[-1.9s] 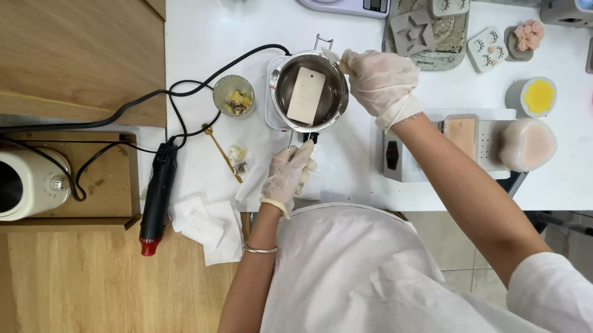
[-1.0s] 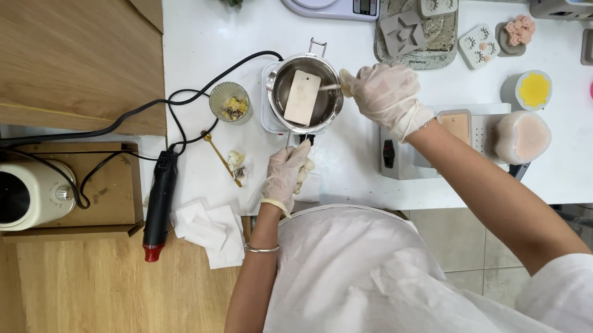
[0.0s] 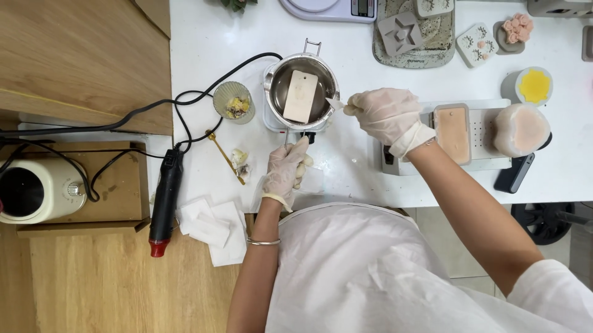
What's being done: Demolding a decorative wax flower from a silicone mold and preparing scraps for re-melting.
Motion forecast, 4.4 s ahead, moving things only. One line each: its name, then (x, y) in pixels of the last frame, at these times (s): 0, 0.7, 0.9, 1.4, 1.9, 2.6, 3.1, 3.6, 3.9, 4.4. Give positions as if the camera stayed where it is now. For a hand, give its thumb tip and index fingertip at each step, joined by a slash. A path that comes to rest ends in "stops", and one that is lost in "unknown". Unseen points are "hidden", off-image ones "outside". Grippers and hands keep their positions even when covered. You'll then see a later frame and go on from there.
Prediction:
small yellow-handled spatula: (343, 106) (336, 97) (334, 109) (312, 129) (322, 119) (322, 120) (339, 87) (336, 82) (348, 86) (357, 81)
right hand: (346, 108)/(356, 112) (347, 99)/(352, 101) (349, 111)/(349, 109) (322, 135)/(316, 128) (332, 127)/(326, 123) (336, 127)/(332, 125) (339, 82)/(362, 96) (357, 75)/(343, 57) (367, 86)/(367, 77) (367, 83)/(374, 95)

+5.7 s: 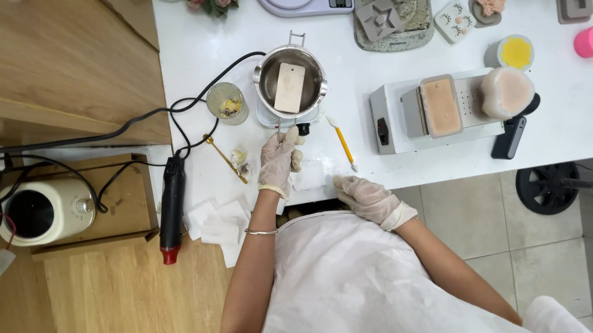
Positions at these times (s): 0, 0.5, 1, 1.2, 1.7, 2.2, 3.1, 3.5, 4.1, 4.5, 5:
round silicone mold with yellow wax flower: (513, 53) (513, 53) (513, 53) (513, 53) (513, 53) outside outside outside (416, 178) (392, 167) (366, 185)
steel melting pot with wire handle: (290, 82) (252, 80) stops
left hand: (295, 129)/(298, 141) (244, 139)/(221, 133) (432, 153)/(394, 101) (538, 145)/(501, 87) outside/(587, 152) (579, 165)/(567, 158) (338, 194)/(327, 197) (317, 212)/(305, 215) (324, 211)/(313, 211) (345, 204)/(335, 207) (333, 208)/(325, 211)
right hand: (338, 195)/(334, 182) (367, 206)/(368, 192) (529, 131)/(510, 132) outside/(577, 104) (573, 67)/outside (511, 68)/(578, 5) unknown

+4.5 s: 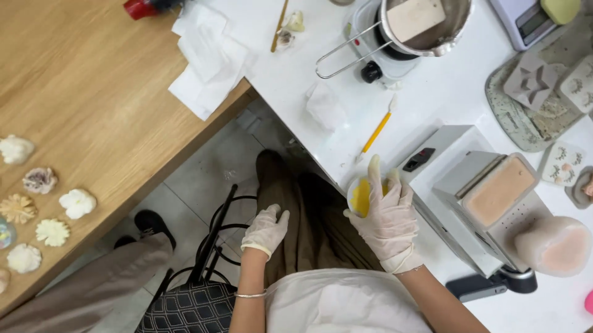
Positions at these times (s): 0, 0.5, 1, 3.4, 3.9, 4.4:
round silicone mold with yellow wax flower: (365, 196) outside stops
single white tissue: (249, 121) (249, 121) (249, 121) (267, 102) (254, 149) (166, 279)
left hand: (286, 212)/(276, 206) (274, 207)/(266, 204) (255, 150)/(250, 152) unknown
right hand: (348, 216)/(376, 159) (297, 229)/(301, 191) (267, 142)/(272, 128) (276, 125)/(278, 122) (279, 178)/(280, 171) (273, 213)/(279, 206)

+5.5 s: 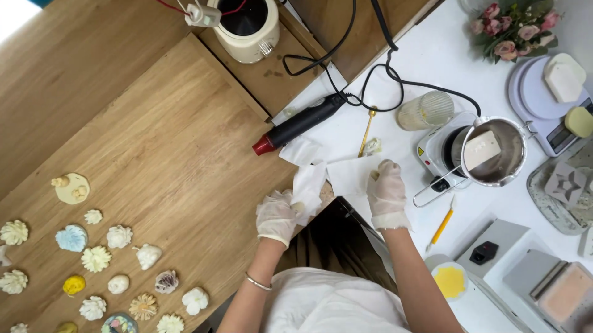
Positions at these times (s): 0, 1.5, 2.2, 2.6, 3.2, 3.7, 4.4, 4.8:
round silicone mold with yellow wax flower: (448, 279) (448, 279) (448, 279) (448, 279) (448, 279) (492, 268) (579, 275) outside
stack of white tissues: (307, 183) (203, 163) (226, 118) (229, 107) (248, 128) stops
single white tissue: (352, 178) (337, 214) (262, 131) (257, 129) (383, 236) (367, 127) (406, 155) (406, 155)
left hand: (299, 208)/(287, 197) (206, 177)/(177, 166) (229, 123)/(202, 119) (248, 117)/(208, 108) (378, 236)/(377, 215) (363, 140)/(350, 103) (496, 262)/(478, 242) (503, 211)/(500, 213)
right hand: (374, 175)/(381, 171) (351, 213)/(340, 202) (252, 120)/(266, 106) (253, 122)/(268, 104) (397, 215)/(380, 210) (433, 274)/(497, 290) (464, 270)/(566, 289) (555, 258)/(523, 239)

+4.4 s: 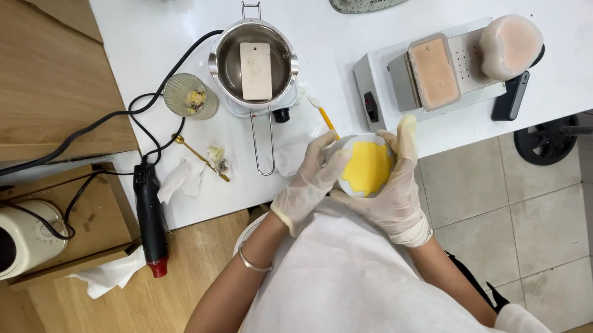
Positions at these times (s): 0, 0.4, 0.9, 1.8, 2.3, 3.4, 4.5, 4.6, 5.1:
round silicone mold with yellow wax flower: (365, 166) (324, 142) (316, 149) (317, 149) (318, 149) (319, 145) (322, 132) stops
left hand: (346, 159)/(334, 136) (302, 115)/(311, 107) (298, 117)/(308, 113) (308, 113)/(315, 110) (307, 114)/(313, 109) (305, 112)/(314, 105) (288, 108)/(298, 97) stops
right hand: (334, 194)/(408, 124) (371, 114)/(351, 102) (344, 125)/(334, 126) (344, 132)/(333, 122) (343, 135)/(331, 117) (348, 128)/(333, 119) (359, 116)/(344, 121) (362, 118)/(345, 120) (364, 117)/(347, 114)

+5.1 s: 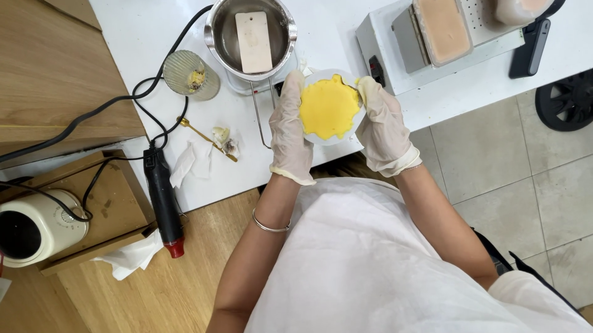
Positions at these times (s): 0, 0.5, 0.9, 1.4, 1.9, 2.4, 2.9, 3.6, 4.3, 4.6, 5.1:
round silicone mold with yellow wax flower: (330, 107) (329, 107) (325, 98) (324, 99) (323, 100) (320, 91) (332, 95) (333, 95) (327, 98) stops
left hand: (291, 84)/(302, 71) (291, 87)/(300, 72) (280, 93)/(295, 73) (278, 96)/(293, 76) (276, 96)/(290, 79) (271, 100)/(285, 77) (279, 99)/(316, 73) (280, 97)/(307, 73) (275, 92)/(290, 75) (273, 91)/(289, 76) (276, 90)/(286, 73)
right hand: (373, 89)/(355, 87) (371, 85)/(348, 81) (371, 87)/(331, 80) (373, 82)/(337, 77) (374, 87)/(343, 78) (379, 91)/(328, 76) (383, 94)/(341, 81) (390, 93)/(351, 78) (383, 75)/(346, 61) (381, 76)/(348, 63) (382, 76)/(349, 66)

